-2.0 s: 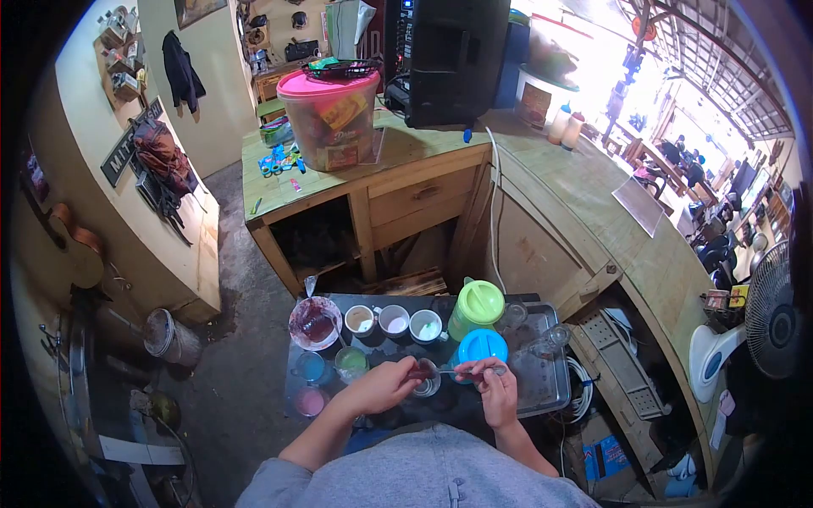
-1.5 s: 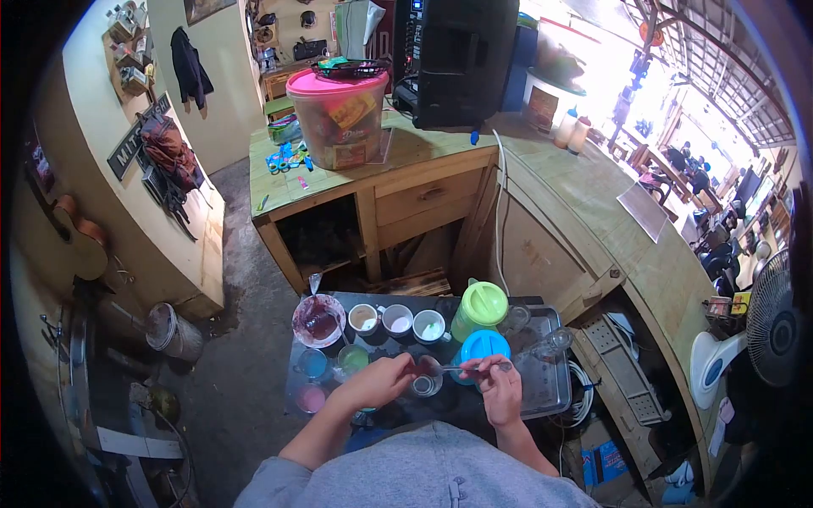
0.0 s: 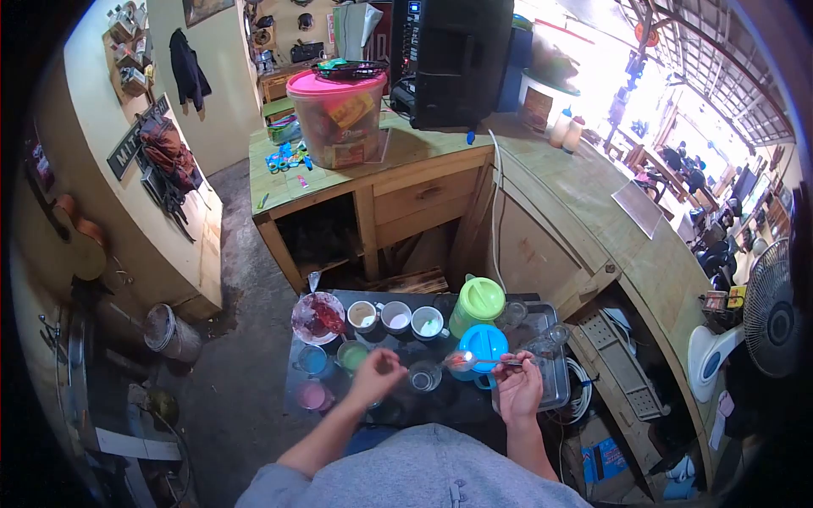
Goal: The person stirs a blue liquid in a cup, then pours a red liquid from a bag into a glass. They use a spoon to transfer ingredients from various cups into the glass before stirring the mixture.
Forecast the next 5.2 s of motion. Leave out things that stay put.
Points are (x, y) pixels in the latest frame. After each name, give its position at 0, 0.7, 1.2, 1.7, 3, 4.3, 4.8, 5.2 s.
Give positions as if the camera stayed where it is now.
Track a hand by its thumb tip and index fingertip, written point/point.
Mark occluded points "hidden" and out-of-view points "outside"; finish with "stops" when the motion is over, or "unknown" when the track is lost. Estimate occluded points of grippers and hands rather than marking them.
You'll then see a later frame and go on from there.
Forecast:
metal spoon: (483, 362) (494, 378) (457, 376) (449, 378) (461, 411) (474, 387) (466, 388) (482, 403)
clear glass mug: (424, 377) (425, 377) (441, 373) (424, 372) (432, 410) (448, 389) (453, 383) (466, 381)
left hand: (406, 374)/(396, 359) (441, 391)/(407, 359) (447, 384)/(426, 352) (432, 384)/(411, 346) (414, 446)/(449, 376) (449, 413)/(446, 357) (458, 398)/(450, 350) (468, 390)/(458, 357)
right hand: (527, 359)/(520, 358) (529, 374)/(532, 368) (487, 369)/(472, 368) (484, 355)/(469, 361) (484, 418)/(473, 411) (490, 386)/(486, 379) (481, 399)/(482, 392) (496, 403)/(487, 398)

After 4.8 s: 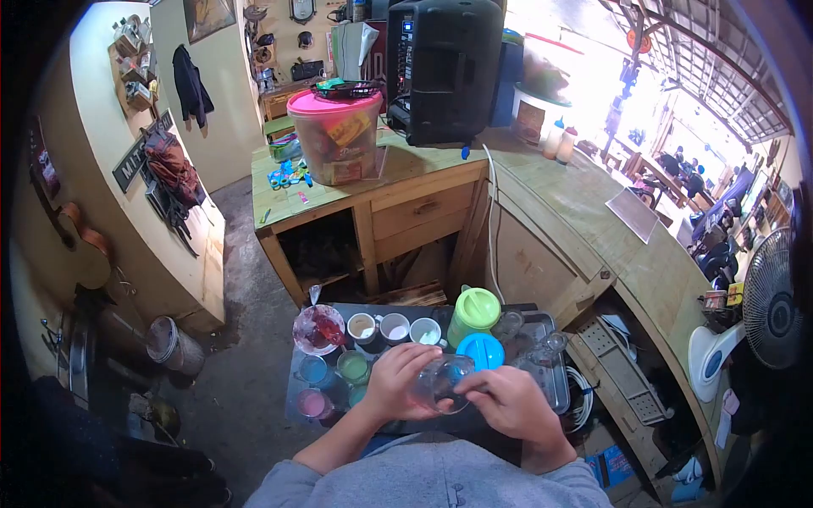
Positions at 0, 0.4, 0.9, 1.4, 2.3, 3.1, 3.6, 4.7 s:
metal spoon: (456, 387) (471, 401) (488, 399) (498, 372) (505, 364) (494, 375) (482, 375) (479, 402)
clear glass mug: (443, 384) (456, 380) (466, 378) (470, 363) (471, 373) (465, 390) stops
left hand: (450, 399)/(441, 351) (459, 391)/(447, 357) (467, 396)/(466, 356) (470, 379)/(463, 337) (472, 400)/(464, 346) (459, 428)/(474, 360) (467, 424)/(474, 364) (464, 403)/(470, 356)
right hand: (470, 397)/(471, 391) (484, 401)/(476, 396) (481, 408)/(489, 400) (536, 355)/(502, 368) (515, 367)/(520, 364) (511, 381)/(511, 372) (500, 390)/(500, 367) (492, 419)/(487, 409)

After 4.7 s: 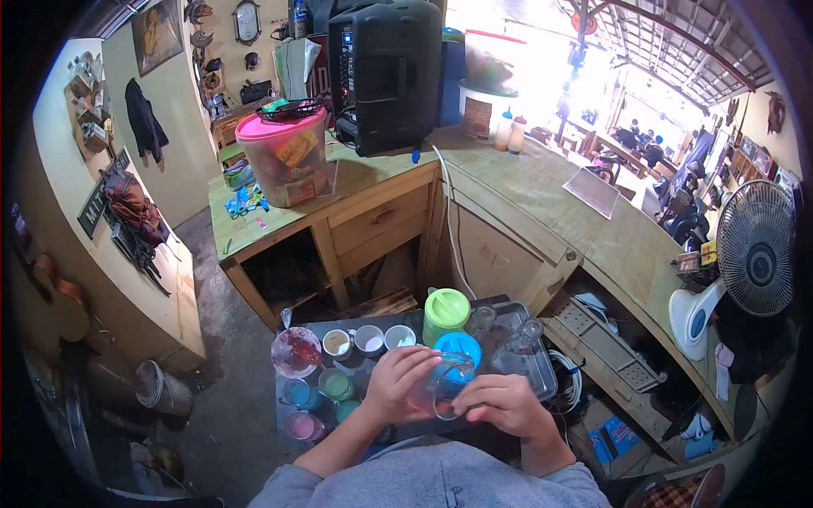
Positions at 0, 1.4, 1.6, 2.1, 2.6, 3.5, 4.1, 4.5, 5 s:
metal spoon: (455, 403) (438, 384) (454, 382) (463, 360) (459, 374) (432, 365) (466, 347) (453, 360) (470, 368)
clear glass mug: (442, 386) (429, 383) (432, 383) (419, 403) (419, 413) (390, 418) (413, 413) (426, 402) (435, 372)
left hand: (444, 405)/(440, 359) (441, 412)/(428, 353) (436, 419)/(430, 356) (388, 426)/(446, 379) (365, 408)/(457, 413) (363, 387)/(405, 445) (375, 382)/(451, 421) (417, 377)/(460, 375) (445, 407)/(440, 341)
right hand: (470, 418)/(465, 408) (456, 395)/(448, 388) (476, 387)/(465, 384) (477, 366)/(468, 358) (477, 379)/(463, 369) (454, 345)/(439, 347) (487, 314)/(478, 319) (461, 322)/(459, 336) (479, 333)/(478, 337)

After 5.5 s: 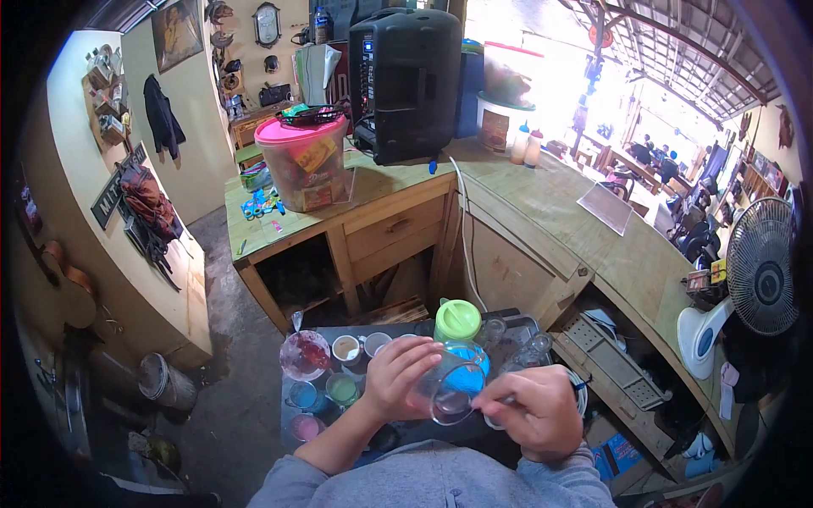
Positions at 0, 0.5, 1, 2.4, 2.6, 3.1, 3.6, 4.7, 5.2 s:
metal spoon: (473, 404) (483, 394) (477, 375) (446, 372) (484, 356) (450, 378) (452, 383) (458, 359) (478, 364)
clear glass mug: (448, 384) (447, 374) (442, 373) (434, 375) (439, 383) (426, 412) (425, 419) (406, 423) (423, 418)
left hand: (453, 400)/(439, 352) (450, 388)/(435, 343) (449, 393)/(433, 342) (448, 411)/(433, 341) (440, 421)/(441, 351) (388, 424)/(461, 390) (386, 419)/(465, 410) (369, 389)/(438, 436) (402, 401)/(459, 402)
right hand: (472, 407)/(483, 400) (474, 403)/(495, 393) (476, 390)/(492, 380) (461, 380)/(459, 374) (507, 365)/(505, 353) (474, 375)/(465, 370) (473, 368)/(470, 371) (495, 337)/(485, 340) (504, 323)/(495, 332)

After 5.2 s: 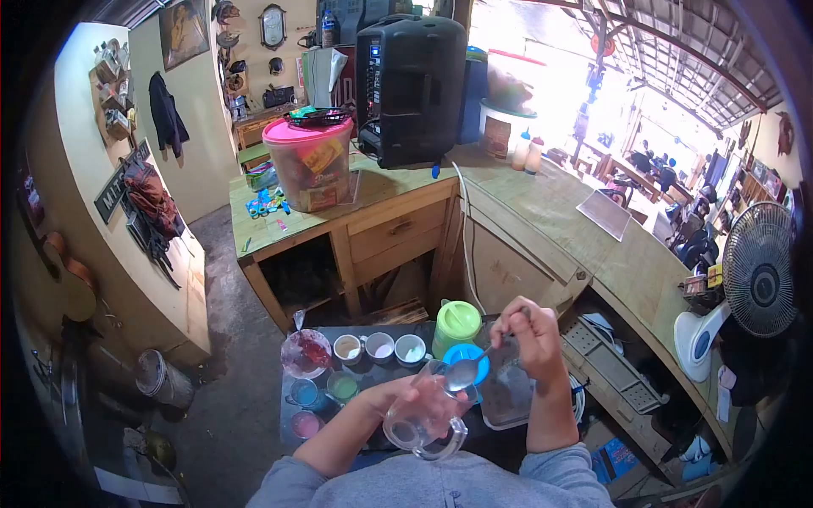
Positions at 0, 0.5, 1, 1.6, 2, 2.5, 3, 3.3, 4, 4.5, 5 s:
metal spoon: (481, 356) (467, 380) (456, 403) (456, 392) (457, 389) (451, 400) (448, 392) (443, 391) (441, 398) (432, 397) (428, 397)
clear glass mug: (427, 410) (442, 386) (436, 389) (437, 386) (426, 399) (419, 402) stops
left hand: (407, 392)/(461, 395) (446, 415)/(441, 366) (443, 404)/(433, 361) (442, 406)/(430, 362) (437, 419)/(415, 382) (431, 414)/(401, 392) (428, 415)/(395, 391) (426, 417)/(396, 395) (372, 383)/(368, 364) (360, 366)/(362, 332) (369, 364)/(374, 334)
right hand: (507, 316)/(498, 325) (490, 348)/(480, 367) (463, 401)/(462, 398) (470, 382)/(460, 396) (493, 359)/(472, 377) (500, 386)/(477, 392) (493, 381)/(471, 385) (485, 381)/(466, 387) (470, 381)/(451, 389) (459, 384)/(442, 391) (448, 386)/(434, 393)

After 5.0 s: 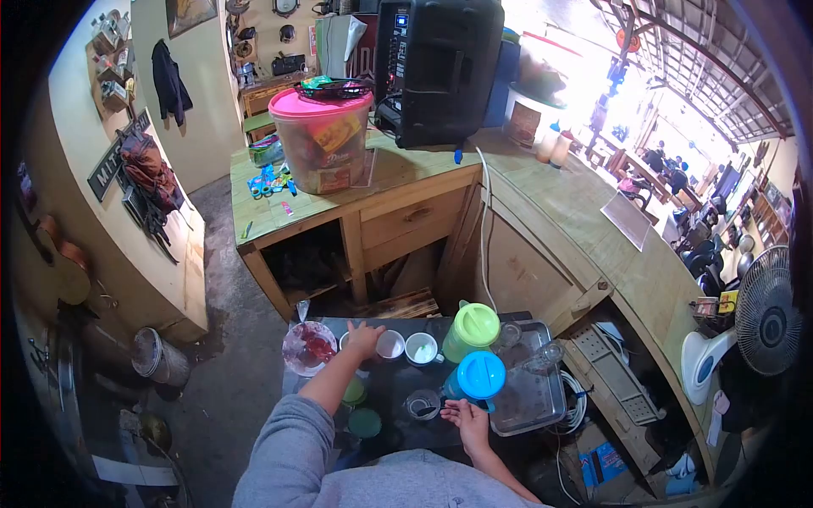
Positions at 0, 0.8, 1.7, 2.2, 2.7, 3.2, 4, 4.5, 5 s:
metal spoon: (441, 408) (437, 408) (436, 415) (457, 390) (440, 403) (437, 419) (458, 406) (443, 418) (449, 411)
white cup of pale powder: (389, 345) (386, 341) (392, 331) (380, 326) (418, 397) (420, 413) (397, 402) (383, 396) (384, 396)
left hand: (377, 362)/(383, 330) (375, 359)/(381, 327) (380, 345)/(384, 318) (375, 348)/(370, 309) (406, 410)/(400, 374) (409, 429)/(402, 394) (393, 424)/(382, 388) (384, 417)/(366, 382) (383, 417)/(367, 380)
right hand: (463, 398)/(447, 403) (458, 399)/(444, 403) (450, 411)/(440, 412) (509, 394)/(487, 401) (465, 424)/(459, 415) (472, 426)/(457, 427) (499, 408)/(480, 412) (447, 435)/(452, 429) (467, 425)/(464, 422)

